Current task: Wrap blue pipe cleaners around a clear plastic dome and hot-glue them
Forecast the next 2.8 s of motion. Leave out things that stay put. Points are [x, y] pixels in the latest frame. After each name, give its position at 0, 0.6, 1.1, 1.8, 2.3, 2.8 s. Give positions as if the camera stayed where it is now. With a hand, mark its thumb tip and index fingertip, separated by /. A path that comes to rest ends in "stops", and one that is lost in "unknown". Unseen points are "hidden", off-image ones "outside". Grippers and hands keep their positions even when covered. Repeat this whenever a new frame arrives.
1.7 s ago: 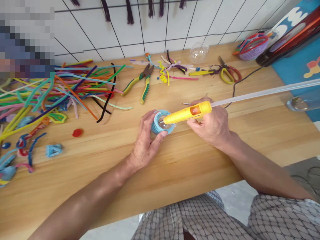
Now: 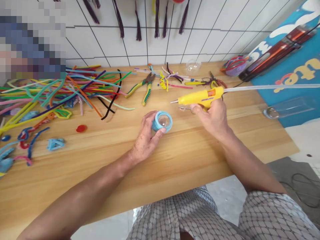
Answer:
yellow hot glue gun: [204, 97] [210, 93] stops
right hand: [193, 104]/[193, 100] [207, 101]/[213, 96] [182, 115]/[180, 108] [162, 117]/[170, 117] [165, 117]/[171, 119] [166, 117]/[172, 118]

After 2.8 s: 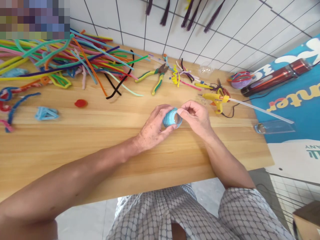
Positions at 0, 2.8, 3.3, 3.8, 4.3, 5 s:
clear dome wrapped in blue pipe cleaners: [173, 118] hidden hidden [174, 115] [173, 115] [165, 119]
right hand: [177, 110]/[182, 114] [129, 163]/[88, 146] [158, 126]/[107, 146] [136, 164]/[134, 179] [166, 152]/[159, 154] [216, 104]/[171, 107]

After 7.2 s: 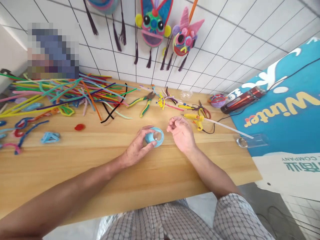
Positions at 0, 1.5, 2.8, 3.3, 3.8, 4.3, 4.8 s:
clear dome wrapped in blue pipe cleaners: [155, 137] [156, 139] [159, 142] [158, 143] stops
left hand: [155, 143]/[155, 133] [157, 144]/[157, 132] [161, 151]/[163, 141] stops
right hand: [174, 121]/[173, 121] [190, 150]/[189, 153] [161, 140]/[162, 140] [162, 140]/[164, 138] [162, 140]/[164, 140] [162, 141]/[164, 142] [163, 142]/[165, 143]

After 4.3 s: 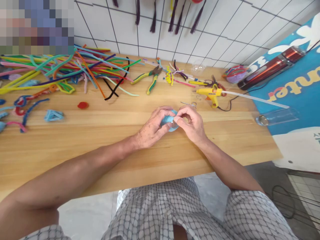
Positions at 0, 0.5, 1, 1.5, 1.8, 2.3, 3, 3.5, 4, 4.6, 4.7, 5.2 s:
left hand: [172, 125]/[176, 117] [172, 126]/[176, 118] [172, 125]/[175, 120] [171, 123]/[175, 119] [170, 123]/[174, 118] [167, 122]/[171, 116] [167, 121]/[170, 115] [167, 121]/[171, 115] [167, 123]/[171, 115] [167, 124]/[171, 116] [167, 123]/[170, 116] [169, 126]/[171, 115]
right hand: [175, 118]/[177, 119] [175, 118]/[178, 120] [174, 118]/[178, 119] [177, 117]/[176, 118] [180, 116]/[175, 117] [178, 124]/[174, 121] [186, 113]/[185, 118] [175, 121]/[175, 113] [175, 122]/[174, 115] [171, 125]/[172, 113] stops

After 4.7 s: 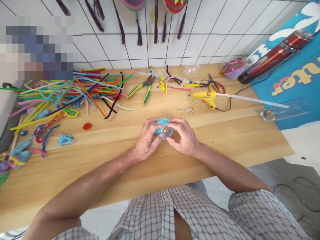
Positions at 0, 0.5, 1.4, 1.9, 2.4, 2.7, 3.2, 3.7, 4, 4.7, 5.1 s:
left hand: [163, 135]/[165, 128] [164, 137]/[165, 127] [161, 133]/[159, 123] stops

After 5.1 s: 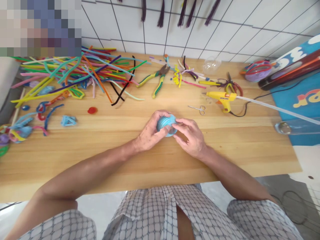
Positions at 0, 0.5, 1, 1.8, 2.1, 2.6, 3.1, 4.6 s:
clear dome wrapped in blue pipe cleaners: [167, 125] [167, 125] [168, 126] [167, 125] [167, 124] [167, 119] [169, 120] [171, 118]
yellow hot glue gun: [224, 99] [224, 99] [224, 99] [224, 99] [224, 99] [224, 99] [228, 96] [201, 114]
left hand: [170, 128]/[169, 117] [170, 128]/[169, 117] [170, 129]/[173, 117] [168, 126]/[168, 114] [168, 124]/[168, 112] [168, 120]/[168, 108] [171, 122]/[172, 111] [171, 124]/[173, 109]
right hand: [175, 133]/[171, 124] [174, 134]/[171, 125] [174, 133]/[171, 125] [172, 131]/[169, 124] [173, 131]/[170, 123] [226, 111]/[227, 116] [224, 103]/[223, 100] [196, 121]/[198, 121]

